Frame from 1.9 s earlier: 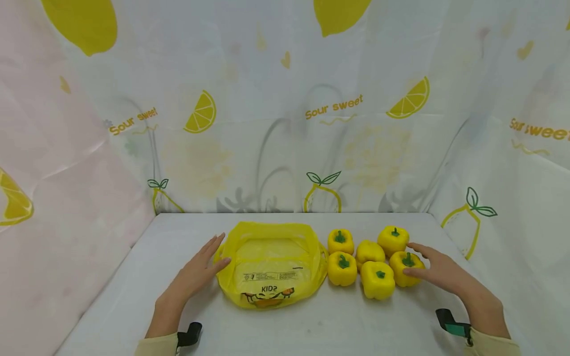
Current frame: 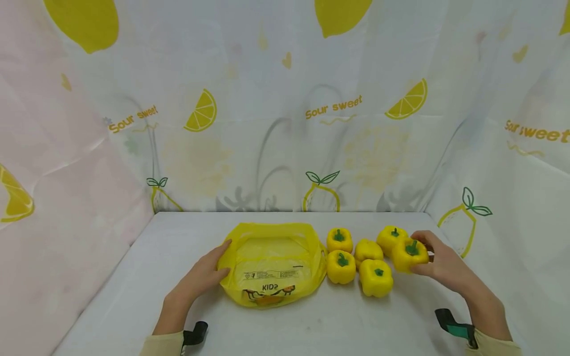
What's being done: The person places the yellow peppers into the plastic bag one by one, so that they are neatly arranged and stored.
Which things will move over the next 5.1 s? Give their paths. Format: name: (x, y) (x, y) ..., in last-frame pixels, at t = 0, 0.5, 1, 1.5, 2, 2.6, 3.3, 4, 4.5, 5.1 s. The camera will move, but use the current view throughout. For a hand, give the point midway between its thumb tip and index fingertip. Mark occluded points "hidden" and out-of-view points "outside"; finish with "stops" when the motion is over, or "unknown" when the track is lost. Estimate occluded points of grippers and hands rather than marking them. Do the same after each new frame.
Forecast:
yellow bell pepper: (410, 255) (383, 242) (359, 239) (327, 236) (298, 243) (279, 247) (253, 245) stops
right hand: (406, 253) (382, 241) (356, 237) (323, 236) (294, 242) (275, 246) (252, 243) (253, 242) (270, 235) (305, 223)

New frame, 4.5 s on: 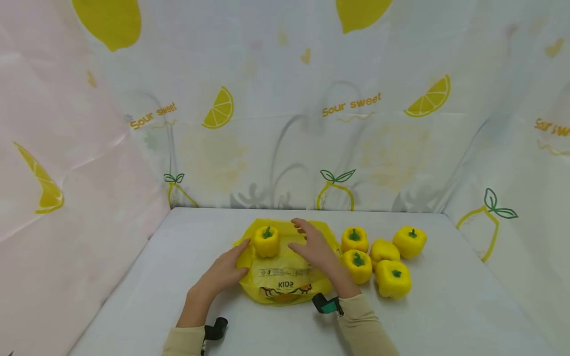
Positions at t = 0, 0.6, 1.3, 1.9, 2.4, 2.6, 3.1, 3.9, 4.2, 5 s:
yellow bell pepper: (354, 240) (354, 240) (354, 240) (353, 239) (351, 238) (351, 237) (351, 228) (322, 227) (311, 232) (294, 240)
right hand: (285, 232) (321, 222) (346, 230) (345, 236) (344, 236) (343, 235) (348, 225) (317, 225) (305, 230) (288, 239)

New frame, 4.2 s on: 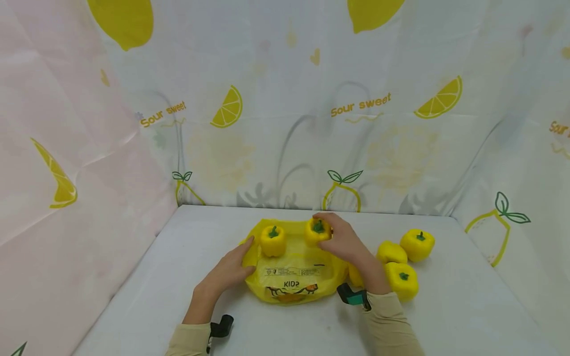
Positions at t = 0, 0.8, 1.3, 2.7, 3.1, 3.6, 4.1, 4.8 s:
yellow bell pepper: (318, 232) (300, 240) stops
yellow bell pepper: (356, 276) (356, 276) (356, 276) (356, 276) (361, 268) (358, 262) (352, 238) (326, 237)
right hand: (312, 230) (295, 239) (292, 240) (346, 256) (352, 265) (349, 258) (347, 236) (321, 235)

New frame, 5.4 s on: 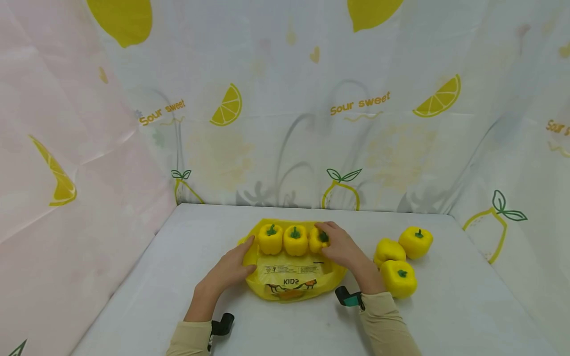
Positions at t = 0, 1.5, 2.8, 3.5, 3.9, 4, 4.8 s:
yellow bell pepper: (416, 242) (416, 242) (414, 241) (403, 227) (368, 227) (358, 228) (304, 254)
right hand: (315, 236) (350, 229) (408, 236) (397, 222) (359, 224) (351, 225) (295, 254)

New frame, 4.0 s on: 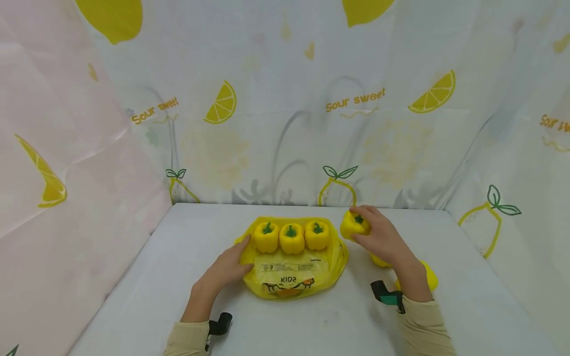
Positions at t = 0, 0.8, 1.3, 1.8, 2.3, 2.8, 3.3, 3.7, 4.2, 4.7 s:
yellow bell pepper: (354, 225) (300, 252) (282, 268) (270, 261) (263, 257) stops
yellow bell pepper: (380, 259) (380, 259) (380, 259) (380, 259) (380, 259) (380, 259) (380, 259) (380, 259) (384, 251) (383, 247)
right hand: (347, 223) (292, 252) (276, 270) (266, 266) (259, 262) (292, 238) (349, 226) (371, 235) (374, 242) (375, 238)

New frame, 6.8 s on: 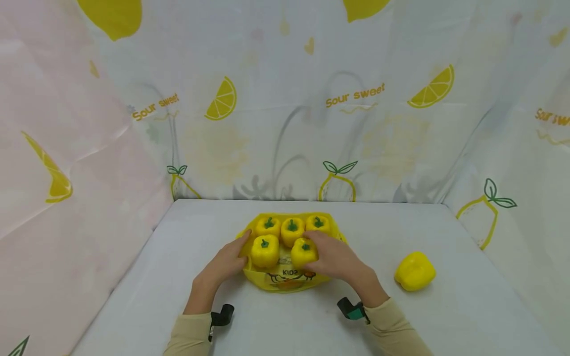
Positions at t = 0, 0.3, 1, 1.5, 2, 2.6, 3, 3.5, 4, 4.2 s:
yellow bell pepper: (415, 272) (415, 272) (415, 272) (415, 272) (415, 272) (418, 268) (413, 268) (396, 255) (378, 240) (368, 235)
right hand: (297, 252) (295, 256) (295, 251) (342, 231) (393, 242) (419, 258) (407, 259) (388, 249) (372, 235) (364, 230)

